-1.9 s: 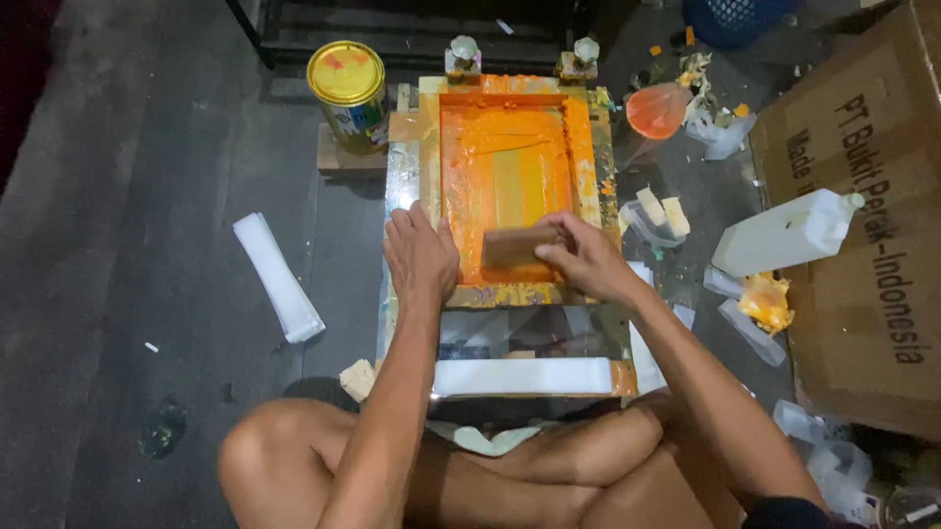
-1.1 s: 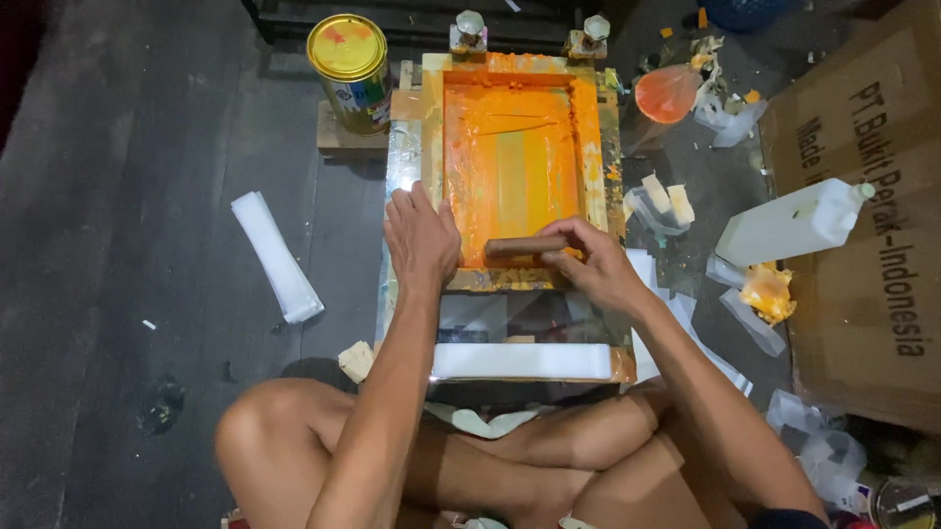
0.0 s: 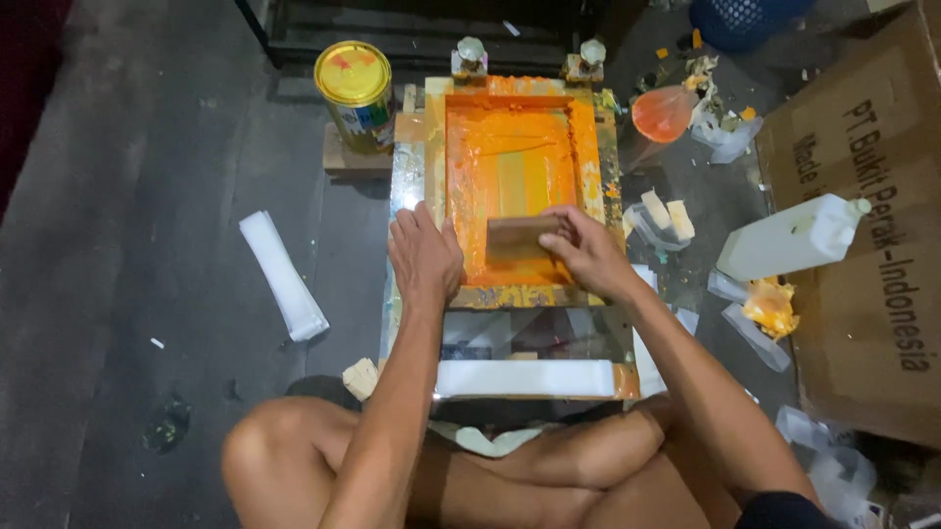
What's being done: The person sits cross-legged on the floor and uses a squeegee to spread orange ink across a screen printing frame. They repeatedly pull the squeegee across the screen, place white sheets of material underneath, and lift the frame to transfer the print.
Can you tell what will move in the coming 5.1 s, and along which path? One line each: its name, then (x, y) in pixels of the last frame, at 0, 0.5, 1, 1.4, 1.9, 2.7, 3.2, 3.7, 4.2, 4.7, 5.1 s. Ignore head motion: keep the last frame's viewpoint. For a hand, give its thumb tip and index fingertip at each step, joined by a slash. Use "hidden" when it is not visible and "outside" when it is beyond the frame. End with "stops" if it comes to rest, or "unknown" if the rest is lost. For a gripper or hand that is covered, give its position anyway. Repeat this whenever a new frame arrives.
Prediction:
wooden squeegee: (523, 235) (520, 180) (531, 252) (525, 149) (526, 265) (508, 221) (512, 217) (515, 185) (513, 242) (512, 147) (516, 215)
left hand: (448, 222)/(426, 211) (448, 218)/(426, 206) (453, 221)/(429, 210) (450, 217)/(426, 204) (494, 276)/(496, 248) (476, 215)/(487, 208) (489, 238)/(477, 224) (480, 185)/(491, 174) (486, 256)/(484, 239) (485, 163)/(480, 139) (480, 221)/(486, 203)
right hand: (545, 241)/(541, 219) (531, 198)/(529, 175) (546, 262)/(541, 239) (532, 161)/(537, 140) (538, 274)/(540, 254) (535, 229)/(537, 217) (538, 235)/(550, 182) (537, 193)/(524, 174) (536, 264)/(543, 221) (533, 164)/(548, 111) (529, 228)/(529, 207)

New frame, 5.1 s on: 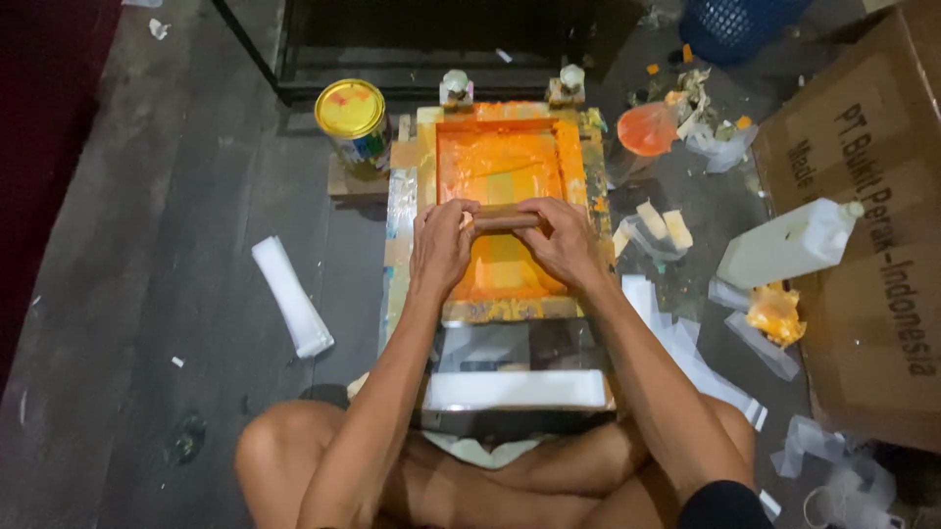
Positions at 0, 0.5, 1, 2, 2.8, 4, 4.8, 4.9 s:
wooden squeegee: (504, 220) (504, 230) (502, 196) (503, 182) (549, 242) (600, 227) stops
orange-inked screen printing frame: (501, 207) (501, 207) (501, 207) (501, 207) (501, 207) (501, 207) (509, 186) (510, 189)
left hand: (471, 228)/(475, 210) (487, 246)/(475, 214) (470, 196)/(477, 182) (477, 194)/(475, 174) (494, 275)/(479, 239) (696, 324)/(703, 344) (466, 315)/(420, 278) (462, 312)/(432, 280)
right hand: (518, 232)/(516, 211) (523, 249)/(529, 203) (524, 194)/(517, 180) (522, 187)/(519, 151) (556, 269)/(573, 251) (747, 336)/(756, 322) (573, 313)/(573, 295) (569, 327)/(564, 311)

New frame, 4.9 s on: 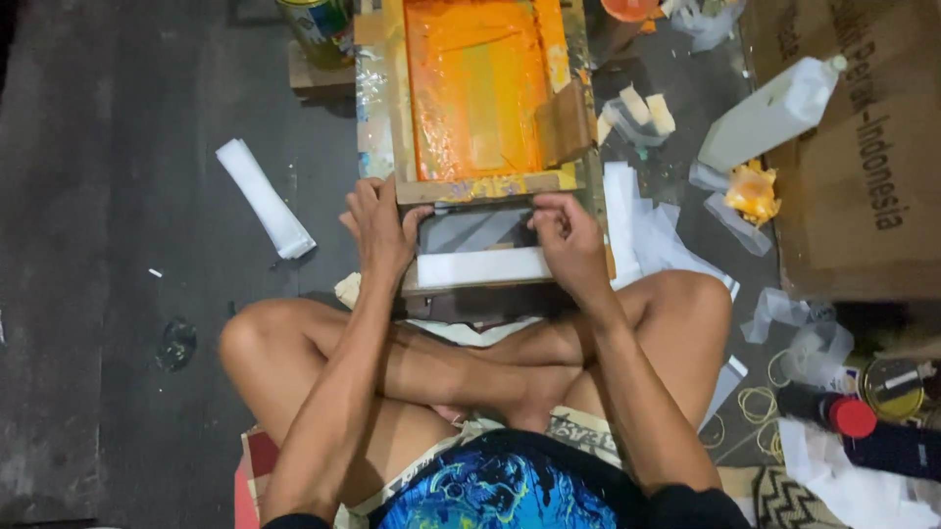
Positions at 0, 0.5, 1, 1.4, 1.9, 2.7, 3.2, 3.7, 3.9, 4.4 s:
orange-inked screen printing frame: (479, 88) (482, 17) (476, 51) (483, 93) stops
translucent white strip: hidden (482, 160) (537, 233) (518, 213) (277, 99) (258, 201) (255, 200) (239, 201) hidden hidden
left hand: (433, 210)/(401, 178) (394, 83)/(353, 54) (414, 152)/(375, 120) (430, 214)/(400, 183) (230, 181)/(224, 172) (253, 212)/(267, 213) (251, 213)/(271, 222) (230, 209)/(248, 220) (252, 192)/(248, 179) (464, 290)/(452, 238)
right hand: (538, 216)/(533, 201) (492, 237)/(484, 196) (597, 213)/(586, 213) (609, 192)/(607, 179) (356, 143)/(337, 134) (286, 238)/(274, 238) (292, 233)/(263, 221) (274, 218)/(243, 201) (311, 213)/(271, 190) (473, 273)/(480, 256)

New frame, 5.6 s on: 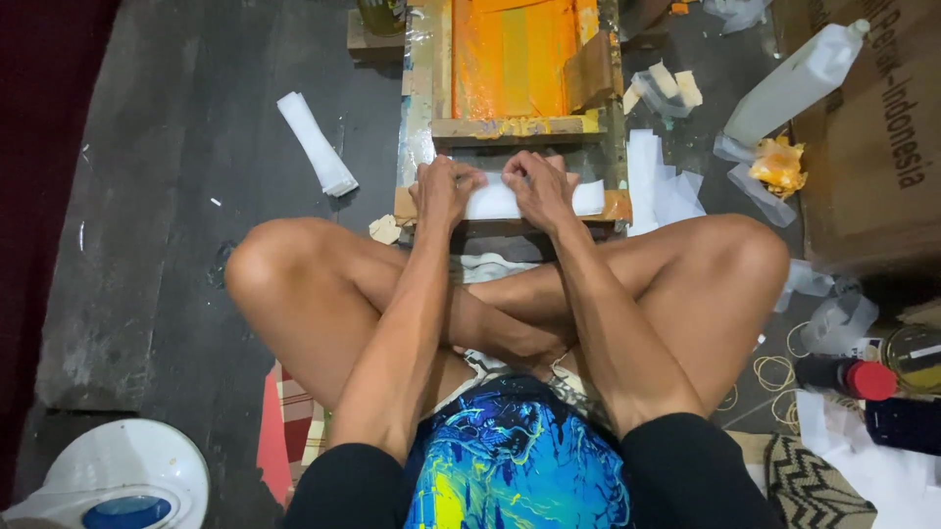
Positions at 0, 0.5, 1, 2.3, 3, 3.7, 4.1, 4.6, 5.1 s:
wooden squeegee: (591, 72) (591, 72) (591, 72) (591, 72) (591, 72) (591, 72) (591, 72) (567, 87) (497, 16)
orange-inked screen printing frame: (518, 47) (518, 47) (518, 47) outside outside outside (496, 26) (493, 38) (493, 38)
translucent white strip: (500, 195) (488, 167) (507, 155) (502, 77) (493, 75) (493, 103) hidden hidden hidden
left hand: (480, 181)/(478, 181) (450, 137)/(462, 151) (433, 138)/(446, 141) outside outside (425, 78)/(400, 47) (430, 135)/(418, 103) (441, 90)/(415, 82) (434, 76)/(415, 71)
right hand: (505, 177)/(507, 177) (524, 178)/(528, 169) (578, 155)/(574, 143) (494, 158)/(502, 131) (478, 154)/(491, 122) (499, 164)/(500, 133) (501, 159)/(501, 129) (552, 94)/(583, 63) (499, 13)/outside

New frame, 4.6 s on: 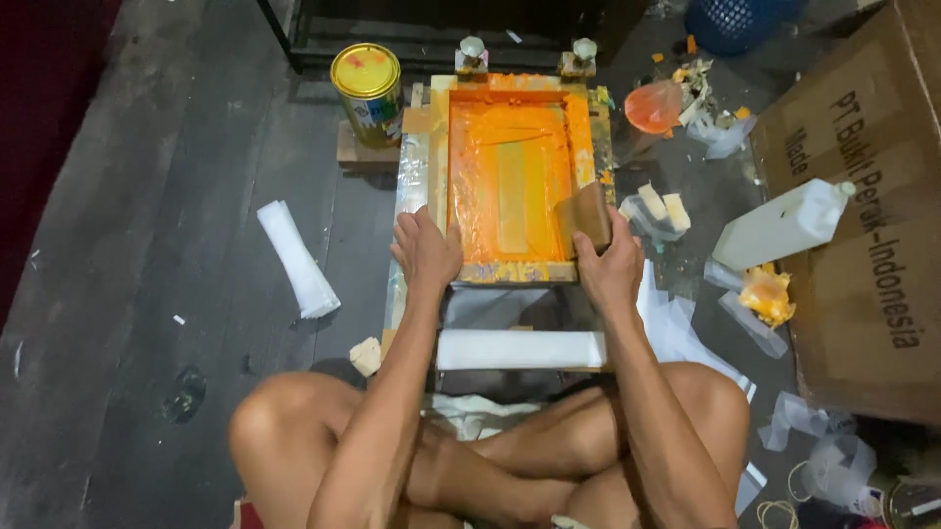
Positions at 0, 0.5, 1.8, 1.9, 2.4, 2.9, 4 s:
wooden squeegee: (585, 219) (512, 141) (511, 197) (511, 226) (509, 145) (513, 222) (514, 230)
right hand: (575, 238)/(607, 208) (519, 156)/(509, 140) (519, 210)/(516, 194) (521, 238)/(516, 224) (516, 162)/(521, 136) (523, 234)/(529, 218) (526, 240)/(532, 224)

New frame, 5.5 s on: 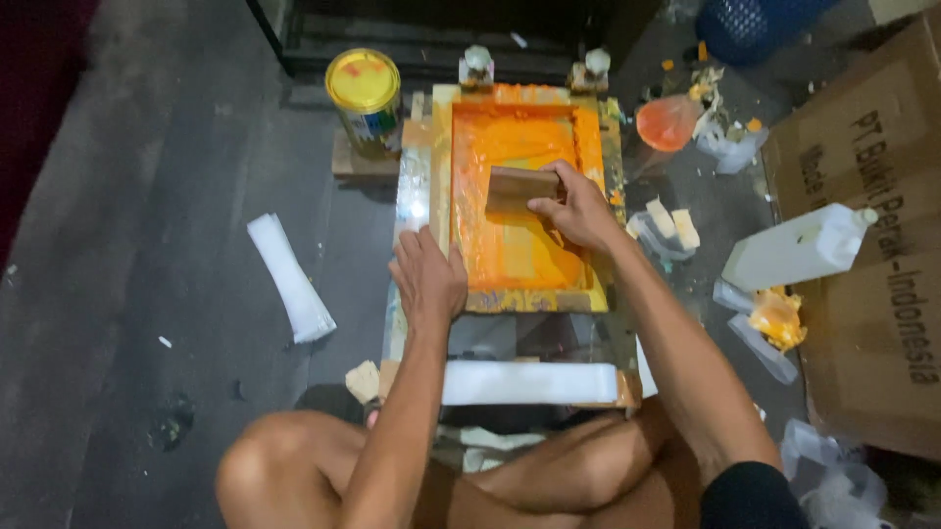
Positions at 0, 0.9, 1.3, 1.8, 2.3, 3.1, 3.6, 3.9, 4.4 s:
wooden squeegee: (523, 188) (522, 238) (523, 179) (525, 284) (525, 164) (519, 220) (522, 222) (527, 277) (520, 168)
right hand: (530, 206)/(535, 179) (539, 247)/(539, 220) (534, 190)/(542, 171) (541, 295)/(543, 270) (535, 173)/(537, 153) (533, 233)/(533, 206) (534, 234)/(540, 217) (547, 286)/(542, 268) (530, 181)/(532, 163)

